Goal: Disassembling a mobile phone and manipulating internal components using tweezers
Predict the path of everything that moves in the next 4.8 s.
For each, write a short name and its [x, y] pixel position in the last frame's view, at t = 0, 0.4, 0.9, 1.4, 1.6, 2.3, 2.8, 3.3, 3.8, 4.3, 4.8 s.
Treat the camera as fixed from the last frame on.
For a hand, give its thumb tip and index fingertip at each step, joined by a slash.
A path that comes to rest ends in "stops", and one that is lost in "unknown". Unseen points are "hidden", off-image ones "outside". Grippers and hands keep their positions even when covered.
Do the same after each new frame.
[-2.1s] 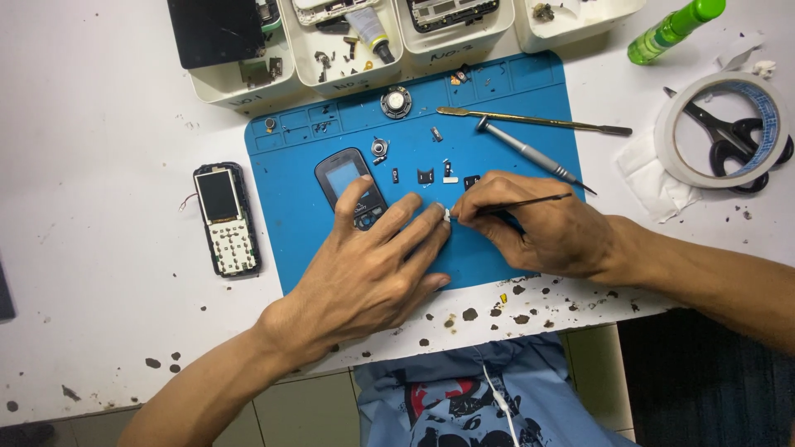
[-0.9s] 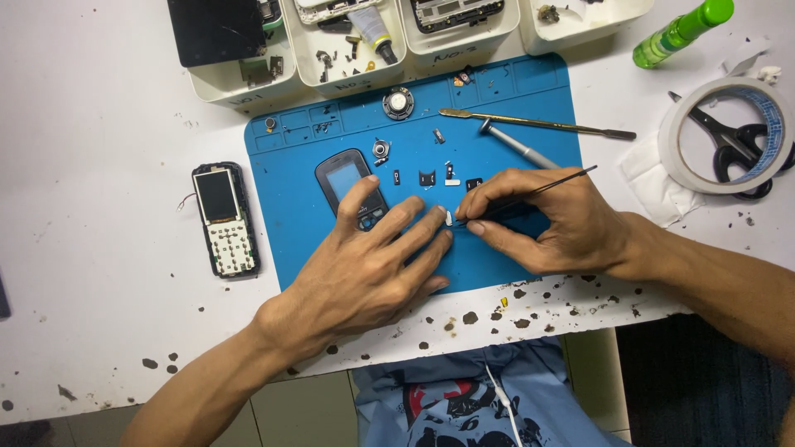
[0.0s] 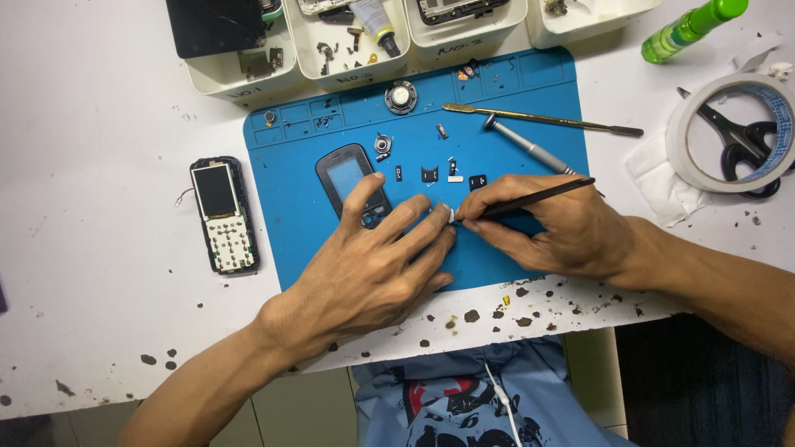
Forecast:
black tweezers: [524, 200] [527, 183] [525, 193] [526, 204] [528, 230] [532, 204] [533, 203] [536, 207] stops
right hand: [470, 229]/[467, 207] [470, 217]/[470, 201] [468, 224]/[469, 203] [470, 229]/[468, 208] [466, 242]/[466, 226] [472, 226]/[465, 208] [474, 224]/[467, 206] [475, 229]/[463, 206] stops

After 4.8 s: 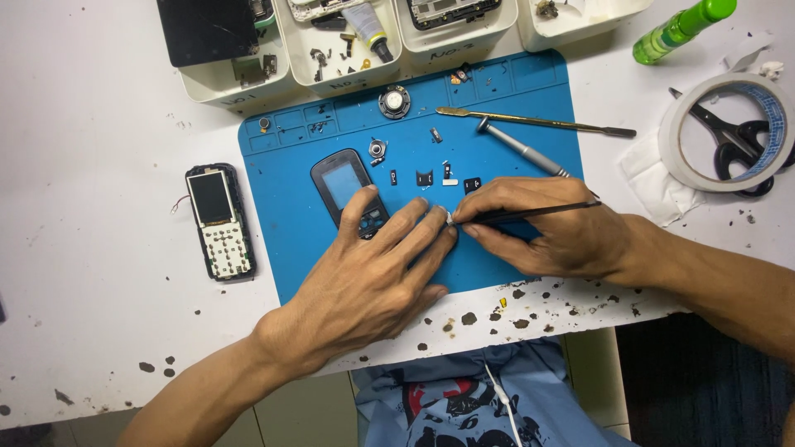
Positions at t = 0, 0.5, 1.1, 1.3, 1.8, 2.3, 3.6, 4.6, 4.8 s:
black tweezers: [527, 212] [525, 217] [530, 209] [530, 213] [532, 213] [527, 223] [532, 217] [526, 232] [526, 230]

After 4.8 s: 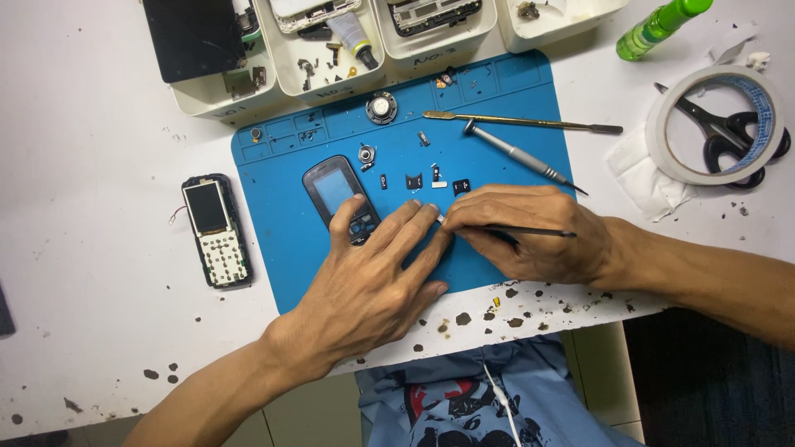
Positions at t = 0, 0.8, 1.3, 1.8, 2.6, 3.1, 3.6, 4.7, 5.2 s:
black tweezers: [512, 230] [516, 211] [513, 214] [515, 214] [513, 210] [511, 229] [513, 242] [514, 217] [512, 214]

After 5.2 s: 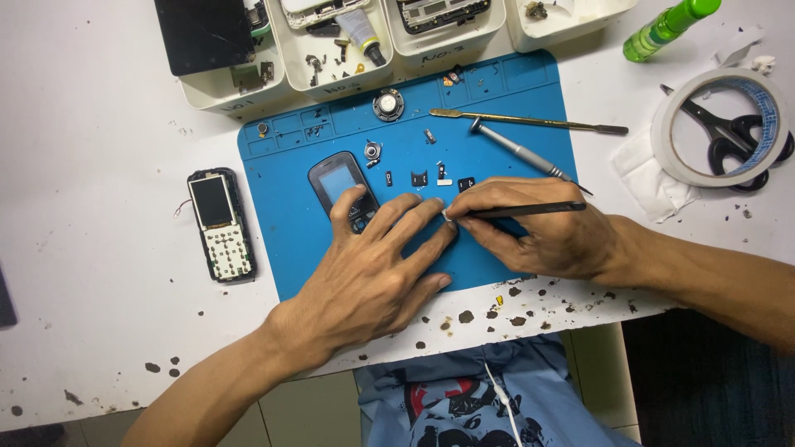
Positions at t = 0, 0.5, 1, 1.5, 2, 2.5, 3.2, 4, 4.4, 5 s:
black tweezers: [518, 211] [514, 222] [508, 223] [510, 207] [521, 170] [469, 235] [488, 277] [503, 256] [761, 279] [548, 319]
small white phone component: [446, 215] [447, 213] [449, 214] [450, 214] [451, 215] [453, 215] [438, 246] [444, 252] [419, 289] [413, 306]
left hand: [447, 277]/[449, 227] [449, 278]/[451, 226] [447, 276]/[452, 223] [448, 274]/[451, 224] [453, 266]/[447, 227] [447, 259]/[448, 223] [428, 246]/[440, 233] [434, 254]/[447, 242] [417, 298]/[420, 285] [416, 313]/[411, 298]
right hand: [461, 226]/[454, 209] [459, 225]/[453, 214] [458, 224]/[452, 218] [463, 221]/[455, 212] [498, 183]/[473, 181] [468, 221]/[462, 204] [444, 242]/[438, 237] [456, 242]/[452, 241] [720, 303]/[571, 241] [462, 332]/[470, 312]

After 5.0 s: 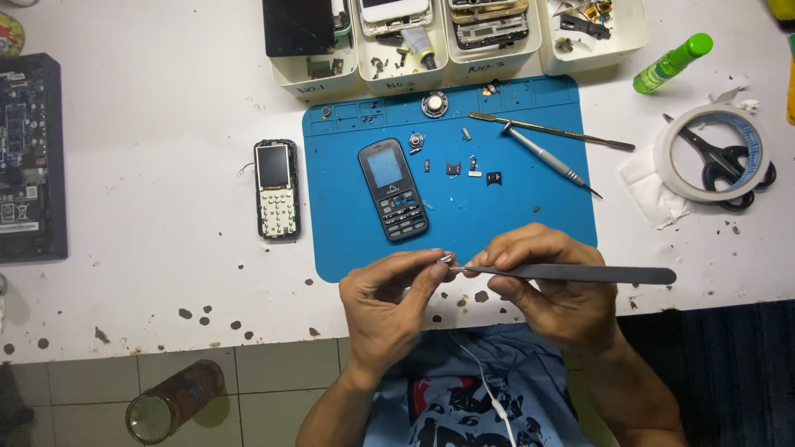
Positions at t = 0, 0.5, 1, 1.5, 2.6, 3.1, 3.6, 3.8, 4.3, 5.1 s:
small white phone component: [447, 258] [451, 260] [448, 261] [448, 261] [449, 261] [455, 269] [454, 272] stops
left hand: [449, 267]/[445, 254] [451, 270]/[448, 256] [449, 267]/[446, 255] [448, 267]/[445, 255] [453, 267]/[447, 259] [459, 273]/[451, 266] stops
right hand: [488, 284]/[498, 264] [483, 279]/[490, 263] [481, 280]/[490, 269] [481, 277]/[489, 266] [474, 268]/[486, 269] [485, 266]/[495, 269] [487, 278]/[496, 276] stops

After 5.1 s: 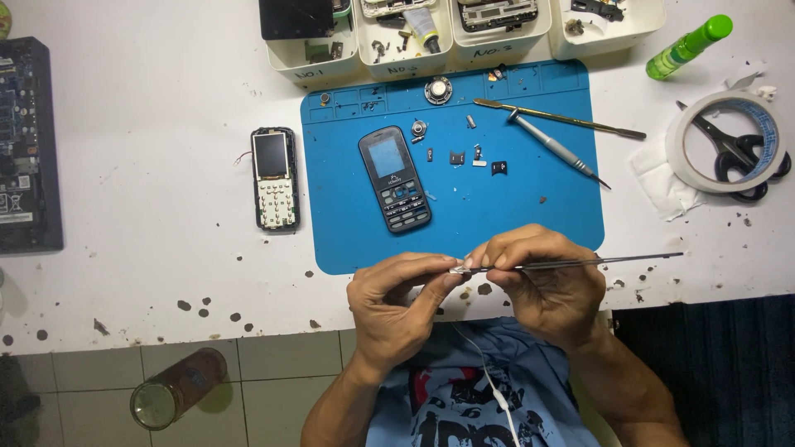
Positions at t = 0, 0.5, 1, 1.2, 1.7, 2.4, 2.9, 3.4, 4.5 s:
black tweezers: [574, 262] [573, 285] [571, 282] [569, 279] [569, 281] [571, 286] [573, 277] [572, 286] [571, 274]

